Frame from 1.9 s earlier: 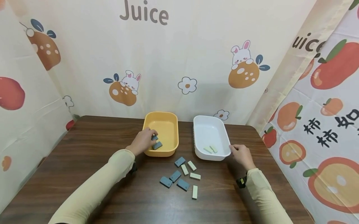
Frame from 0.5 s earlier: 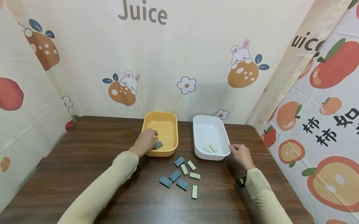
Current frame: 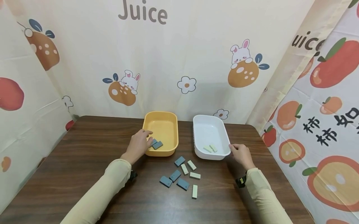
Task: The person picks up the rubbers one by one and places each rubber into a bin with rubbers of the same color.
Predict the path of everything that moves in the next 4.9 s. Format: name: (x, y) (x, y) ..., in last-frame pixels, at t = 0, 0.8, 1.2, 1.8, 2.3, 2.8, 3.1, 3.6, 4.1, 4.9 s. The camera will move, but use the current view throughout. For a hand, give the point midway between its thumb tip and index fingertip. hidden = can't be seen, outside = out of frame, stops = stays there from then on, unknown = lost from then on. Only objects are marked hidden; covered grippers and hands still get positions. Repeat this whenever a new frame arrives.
left hand: (151, 137) (143, 137) (142, 139) stops
right hand: (231, 147) (231, 147) (231, 147) (231, 147) (234, 145) (229, 143) (221, 147) (209, 157) (200, 167) (194, 175)

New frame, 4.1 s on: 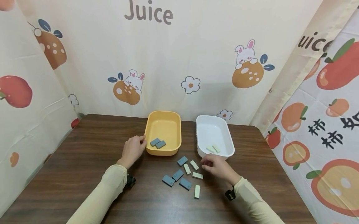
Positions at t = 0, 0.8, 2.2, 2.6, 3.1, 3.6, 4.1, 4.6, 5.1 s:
pale green rubber: (197, 175) (197, 175) (200, 164) (205, 157) (212, 148) (217, 143) (219, 144) (217, 148) (215, 148)
right hand: (202, 167) (196, 174) (199, 166) (204, 159) (211, 149) (216, 143) (219, 143) (220, 145) (218, 146)

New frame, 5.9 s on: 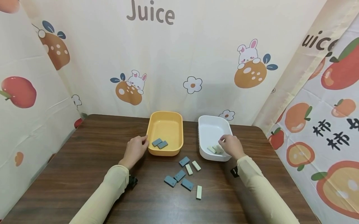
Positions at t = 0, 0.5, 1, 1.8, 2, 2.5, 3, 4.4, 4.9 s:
blue-gray rubber: (170, 181) (170, 181) (170, 181) (170, 181) (170, 181) (170, 181) (170, 181) (170, 181) (170, 170)
left hand: (147, 139) (147, 139) (147, 139) (146, 139) (147, 139) (158, 145) (171, 161) (171, 185) (172, 173)
right hand: (221, 143) (228, 142) (235, 144) (239, 150) stops

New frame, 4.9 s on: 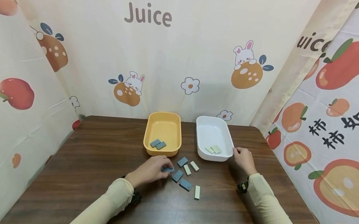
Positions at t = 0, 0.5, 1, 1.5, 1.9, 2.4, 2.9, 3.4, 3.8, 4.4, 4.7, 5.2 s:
blue-gray rubber: (168, 170) (165, 158) (161, 146) (163, 144) (167, 146) (167, 148) stops
left hand: (170, 173) (168, 160) (164, 148) (165, 146) (167, 149) (167, 151) (165, 144) (158, 141) (147, 138) (145, 140) stops

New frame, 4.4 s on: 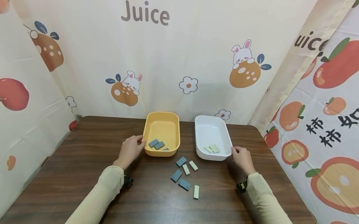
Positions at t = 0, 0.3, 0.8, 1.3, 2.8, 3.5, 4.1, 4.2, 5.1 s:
pale green rubber: (194, 166) (194, 166) (194, 166) (194, 166) (194, 166) (192, 165) (193, 166) (193, 165) (197, 157)
right hand: (233, 151) (234, 149) (234, 145) (223, 146) (194, 164) (190, 167) (190, 167) (191, 167) (195, 158)

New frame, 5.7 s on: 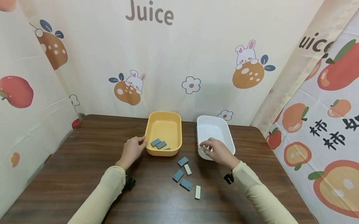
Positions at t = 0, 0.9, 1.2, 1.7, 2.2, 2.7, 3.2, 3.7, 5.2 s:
pale green rubber: (204, 149) (209, 142) (207, 143) stops
right hand: (203, 149) (209, 142) (208, 141) (206, 141) (206, 142) (207, 141) (213, 139) (222, 138) (235, 148)

